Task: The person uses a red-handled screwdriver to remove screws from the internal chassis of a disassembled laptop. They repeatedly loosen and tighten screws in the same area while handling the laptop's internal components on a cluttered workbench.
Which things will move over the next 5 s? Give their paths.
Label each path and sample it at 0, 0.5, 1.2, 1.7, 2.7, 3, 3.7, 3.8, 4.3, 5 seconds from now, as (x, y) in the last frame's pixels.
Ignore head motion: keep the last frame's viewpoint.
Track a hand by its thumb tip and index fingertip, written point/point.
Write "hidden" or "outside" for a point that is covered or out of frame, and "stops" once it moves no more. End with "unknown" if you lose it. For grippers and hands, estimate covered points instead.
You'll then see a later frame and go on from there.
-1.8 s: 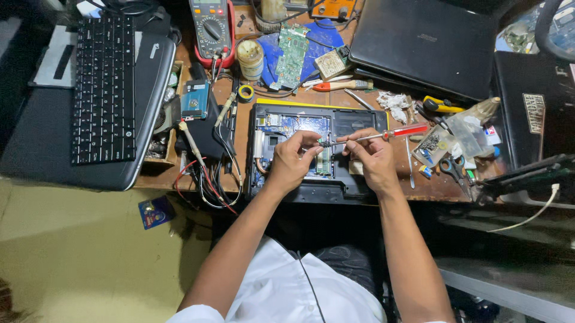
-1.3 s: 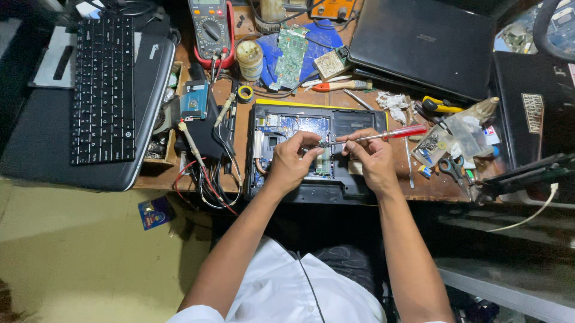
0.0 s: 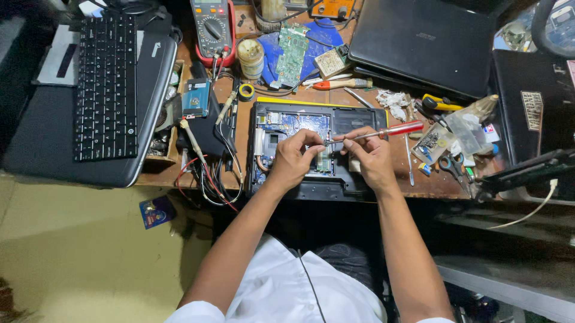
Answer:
red-handled screwdriver: (385, 132) (386, 133) (387, 131) (388, 132) (393, 129) (392, 127) (283, 126) (275, 126) (254, 123) (250, 130)
left hand: (324, 147)/(322, 143) (321, 146)/(317, 144) (319, 142)/(320, 143) (322, 144)/(319, 141) (315, 137)/(319, 147) (318, 140)/(317, 146) (238, 180)/(243, 172) (238, 179)/(242, 171) (254, 155)/(249, 150) (263, 147)/(254, 148)
right hand: (345, 140)/(346, 137) (348, 140)/(349, 136) (350, 137)/(350, 134) (349, 135)/(349, 133) (358, 131)/(358, 130) (357, 131)/(357, 131) (260, 145)/(259, 147) (260, 145)/(257, 147) (247, 148)/(258, 151) (226, 137)/(255, 131)

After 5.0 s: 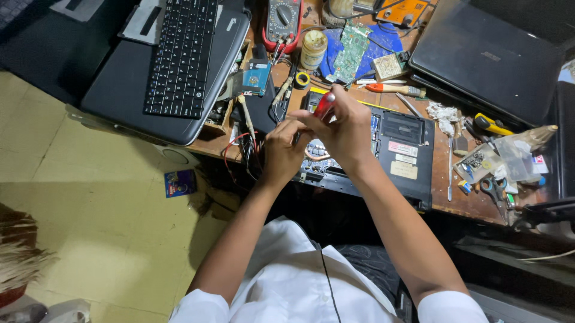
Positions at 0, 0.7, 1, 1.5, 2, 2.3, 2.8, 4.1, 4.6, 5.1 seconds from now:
red-handled screwdriver: (320, 111) (328, 108) (317, 100) (317, 99) (322, 105) (318, 104) (316, 107) (309, 135) (375, 116) (389, 139)
left hand: (320, 133)/(311, 132) (316, 129)/(318, 132) (310, 125)/(316, 130) (306, 124)/(314, 140) (304, 132)/(308, 146) (300, 131)/(306, 143) (308, 129)/(307, 139) (312, 157)/(307, 151) (320, 163)/(319, 150) (334, 162)/(334, 150)
right hand: (296, 114)/(323, 113) (303, 109)/(329, 102) (310, 112)/(314, 105) (314, 108)/(309, 94) (315, 115)/(312, 89) (308, 112)/(315, 97) (302, 113)/(319, 106) (297, 145)/(311, 129) (352, 122)/(353, 113) (355, 146)/(354, 143)

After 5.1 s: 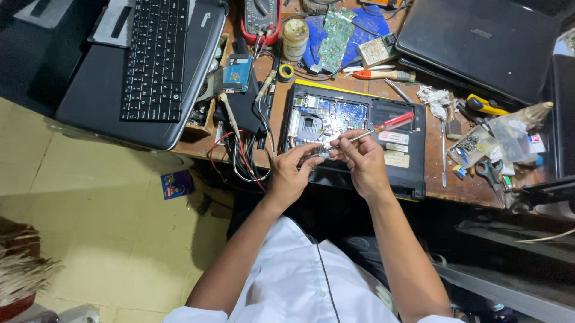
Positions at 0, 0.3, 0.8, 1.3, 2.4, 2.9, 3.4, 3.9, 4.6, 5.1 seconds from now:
red-handled screwdriver: (377, 129) (374, 130) (372, 131) (375, 145) (388, 156) (336, 128) (298, 137) (285, 129) (288, 124) (293, 137)
left hand: (322, 157)/(321, 144) (317, 154)/(312, 141) (314, 147)/(316, 147) (307, 144)/(310, 150) (287, 135)/(295, 145) (274, 148)/(274, 138) (293, 164)/(288, 146) (286, 152)/(302, 150) (288, 143)/(301, 149) (284, 153)/(289, 160)
right hand: (342, 139)/(342, 135) (340, 139)/(340, 135) (334, 143)/(333, 139) (328, 151)/(327, 149) (329, 148)/(331, 147) (304, 148)/(303, 148) (284, 157)/(292, 154) (281, 141)/(272, 119) (278, 147)/(267, 111) (279, 144)/(297, 134)

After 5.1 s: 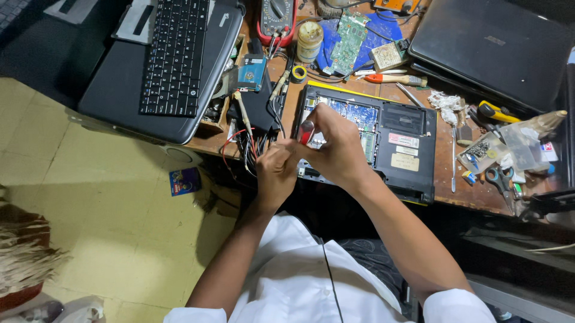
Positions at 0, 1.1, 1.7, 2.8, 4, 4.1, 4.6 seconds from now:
red-handled screwdriver: (305, 135) (302, 132) (342, 117) (416, 123) (422, 126) stops
left hand: (294, 152)/(299, 159) (291, 152)/(304, 158) (311, 154)/(315, 140) (352, 140)/(348, 134) (346, 129)/(345, 139) stops
right hand: (291, 141)/(309, 132) (295, 140)/(296, 131) (330, 119)/(332, 110) (373, 128)/(370, 127) (385, 125)/(380, 124) stops

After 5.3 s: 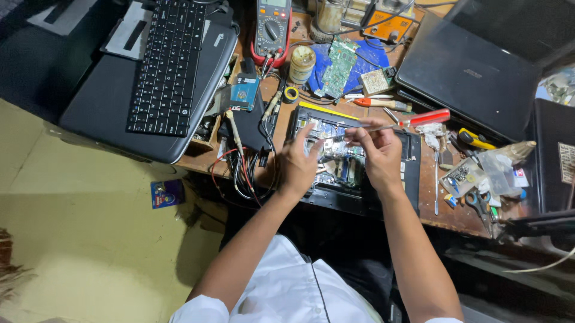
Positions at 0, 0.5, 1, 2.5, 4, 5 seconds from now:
red-handled screwdriver: (404, 124) (346, 72) (324, 69) (316, 61) (340, 60) (402, 134)
left hand: (321, 140)/(317, 129) (298, 125)/(297, 105) (298, 124)/(298, 106) (317, 95)/(313, 87) (320, 99)/(314, 80) (351, 133)/(353, 122)
right hand: (359, 129)/(357, 122) (317, 93)/(322, 93) (307, 93)/(311, 92) (309, 65)/(323, 60) (326, 56)/(340, 58) (373, 129)/(372, 129)

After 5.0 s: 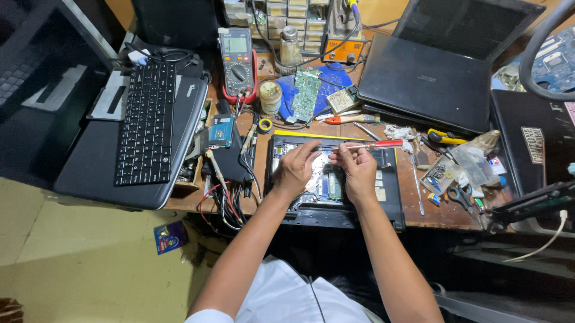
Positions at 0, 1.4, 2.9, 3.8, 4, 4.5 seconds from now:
red-handled screwdriver: (370, 145) (377, 150) (326, 102) (316, 96) stops
left hand: (321, 153)/(322, 142) (301, 140)/(305, 149) (295, 153)/(299, 135) (305, 131)/(309, 134) (309, 127)/(313, 133) (311, 129)/(314, 128)
right hand: (342, 145)/(343, 145) (351, 145)/(349, 146) (310, 121)/(311, 124) (301, 117)/(315, 120) (306, 101)/(306, 73) (302, 95)/(310, 72)

